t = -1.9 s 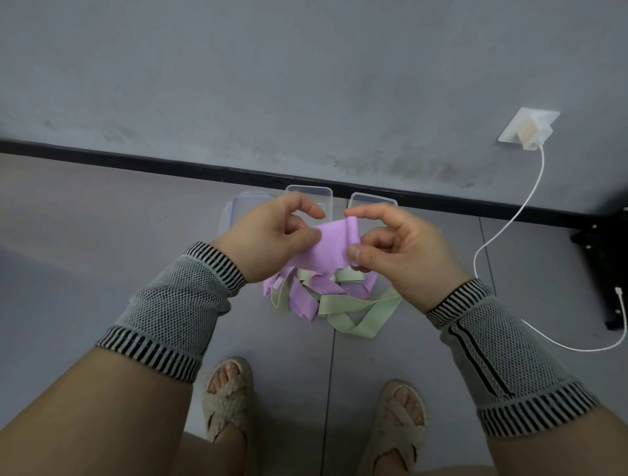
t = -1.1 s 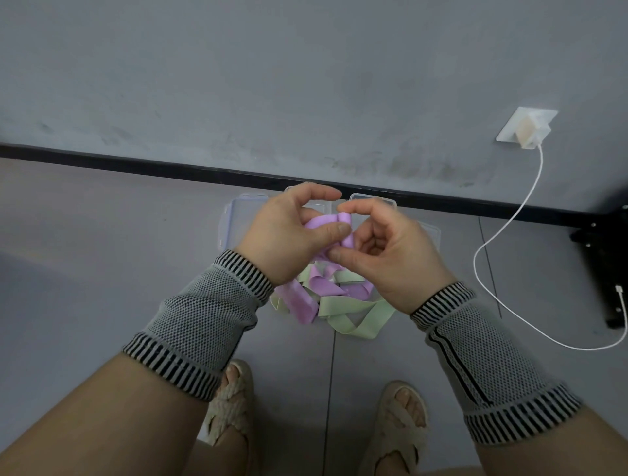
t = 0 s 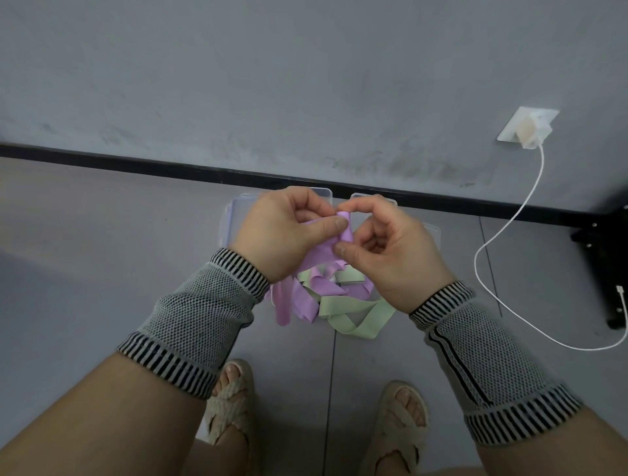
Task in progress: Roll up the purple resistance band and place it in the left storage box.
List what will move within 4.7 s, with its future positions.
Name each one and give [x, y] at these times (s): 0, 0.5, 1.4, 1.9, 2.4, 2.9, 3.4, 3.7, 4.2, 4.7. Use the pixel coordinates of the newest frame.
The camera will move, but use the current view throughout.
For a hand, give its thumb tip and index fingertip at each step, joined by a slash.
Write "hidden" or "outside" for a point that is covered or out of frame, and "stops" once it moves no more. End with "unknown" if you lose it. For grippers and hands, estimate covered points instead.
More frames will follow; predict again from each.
purple resistance band marked 10 LB: [334, 239] [324, 239] [347, 243] [353, 245] [341, 258] [346, 239] [344, 235] [345, 233] [343, 230] [331, 227]
left hand: [345, 222]/[336, 220] [325, 218]/[325, 214] [336, 220]/[338, 212] [340, 222]/[343, 212] [345, 238]/[348, 213] [337, 233]/[332, 235] [332, 216]/[313, 236] [333, 211]/[325, 234] [341, 209]/[338, 228] [335, 207]/[329, 219]
right hand: [333, 246]/[336, 213] [334, 263]/[334, 203] [359, 217]/[365, 201] [365, 216]/[365, 208] [341, 234]/[334, 243] [364, 223]/[356, 228] [367, 223]/[360, 232] [362, 222]/[361, 232] [347, 222]/[366, 224] [324, 257]/[348, 219]

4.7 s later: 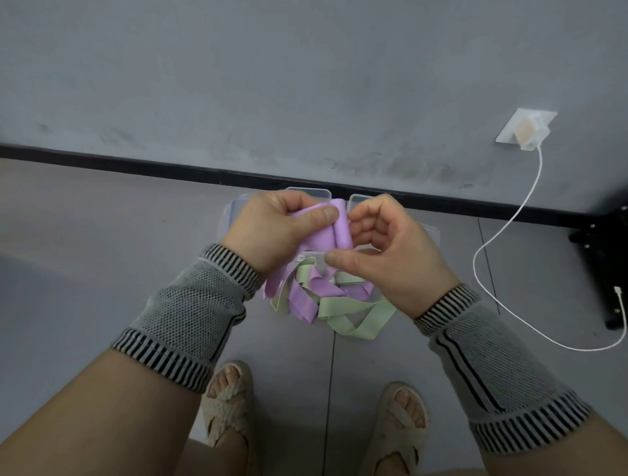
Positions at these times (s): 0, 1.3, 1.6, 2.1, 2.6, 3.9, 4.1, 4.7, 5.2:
purple resistance band marked 10 LB: [331, 229] [337, 241] [341, 228] [343, 228] [336, 223] [340, 222] [337, 222] [343, 230] [340, 230]
left hand: [335, 210]/[330, 222] [321, 222]/[313, 234] [325, 201]/[317, 219] [336, 211]/[314, 216] [350, 218]/[318, 214] [353, 221]/[340, 208] [351, 220]/[339, 210] [347, 223]/[342, 210] [326, 218]/[323, 194]
right hand: [324, 259]/[348, 221] [352, 272]/[355, 219] [346, 259]/[353, 208] [349, 258]/[357, 208] [340, 248]/[339, 197] [338, 242]/[349, 207] [340, 236]/[347, 197] [352, 233]/[347, 194] [364, 228]/[354, 197]

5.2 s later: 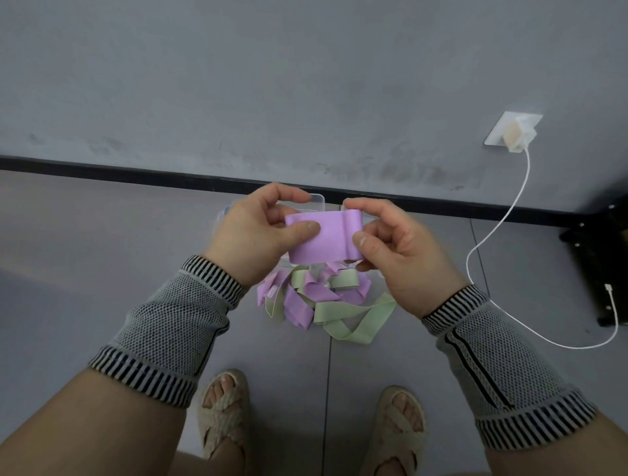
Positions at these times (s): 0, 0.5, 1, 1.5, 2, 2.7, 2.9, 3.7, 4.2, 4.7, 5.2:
left hand: [316, 225]/[312, 201] [330, 217]/[319, 196] [316, 213]/[320, 194] [316, 211]/[316, 189] [334, 222]/[327, 189] [330, 222]/[323, 206] [328, 224]/[322, 214] [325, 221]/[311, 216] [323, 221]/[314, 220] [322, 217]/[314, 212] [318, 214]/[319, 213]
right hand: [354, 234]/[343, 204] [356, 230]/[348, 200] [347, 237]/[347, 206] [362, 234]/[355, 204] [352, 241]/[345, 213] [371, 238]/[359, 212] [362, 233]/[354, 210] [364, 233]/[354, 209] stops

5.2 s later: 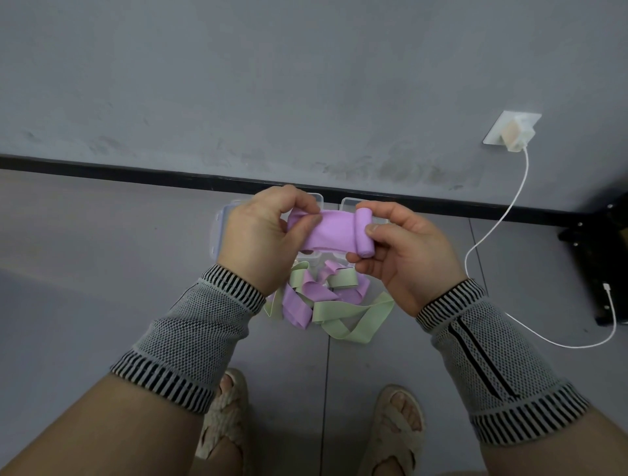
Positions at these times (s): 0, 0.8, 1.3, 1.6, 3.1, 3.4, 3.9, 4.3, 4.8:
purple resistance band marked 10 LB: [338, 232] [323, 230] [327, 231] [329, 229] [331, 238] [334, 235] [337, 237] [327, 237] [331, 235]
left hand: [315, 213]/[316, 212] [293, 202]/[290, 206] [305, 204]/[300, 211] [312, 205]/[309, 200] [333, 230]/[325, 207] [325, 226]/[318, 204] [335, 224]/[335, 216] [332, 220]/[328, 211] [330, 217]/[326, 205]
right hand: [363, 228]/[354, 211] [349, 231]/[340, 207] [351, 232]/[345, 205] [347, 231]/[343, 205] [336, 246]/[334, 215] [347, 242]/[343, 218] [322, 247]/[349, 227] [311, 262]/[338, 204] [319, 258]/[332, 212]

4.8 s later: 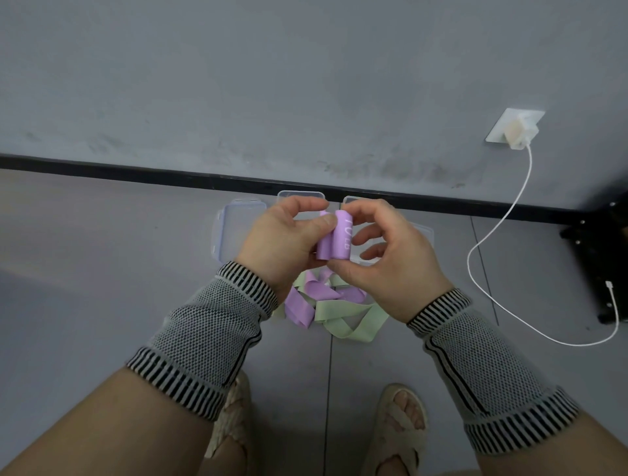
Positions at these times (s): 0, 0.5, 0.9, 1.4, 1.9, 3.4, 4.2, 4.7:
purple resistance band marked 10 LB: [337, 235] [332, 216] [344, 225] [341, 228] [346, 233] [301, 219] [281, 222] [275, 213]
left hand: [335, 216]/[332, 204] [323, 212]/[319, 197] [330, 215]/[333, 213] [326, 217]/[324, 218] [338, 244]/[343, 220] [279, 221]/[269, 215] [264, 227]/[252, 212] [266, 225]/[258, 207]
right hand: [325, 258]/[338, 211] [349, 223]/[349, 211] [358, 224]/[355, 210] [344, 238]/[342, 209] [344, 248]/[348, 224] [304, 222]/[304, 217] [284, 222]/[284, 220] [279, 210]/[279, 207]

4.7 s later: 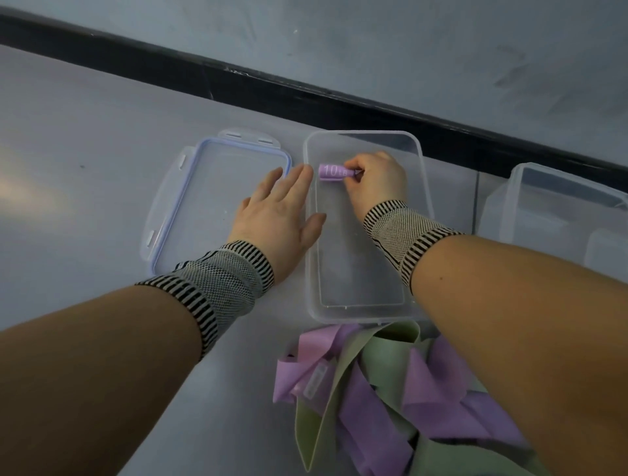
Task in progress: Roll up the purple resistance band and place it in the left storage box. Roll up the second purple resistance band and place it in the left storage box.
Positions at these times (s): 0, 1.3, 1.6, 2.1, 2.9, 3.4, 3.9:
purple resistance band: [446, 402] [446, 402] [446, 402] [446, 402] [446, 402] [446, 402] [484, 404]
left hand: [320, 209]/[305, 158] [322, 209]/[309, 158] [321, 209]/[307, 159] [322, 209]/[308, 159] [343, 244]/[318, 185] [384, 466]/[369, 380] outside
right hand: [346, 170]/[346, 161] [342, 165]/[353, 158] [340, 168]/[354, 159] [341, 170]/[352, 165] [364, 210]/[393, 176] outside/[507, 414] [475, 451]/[473, 471]

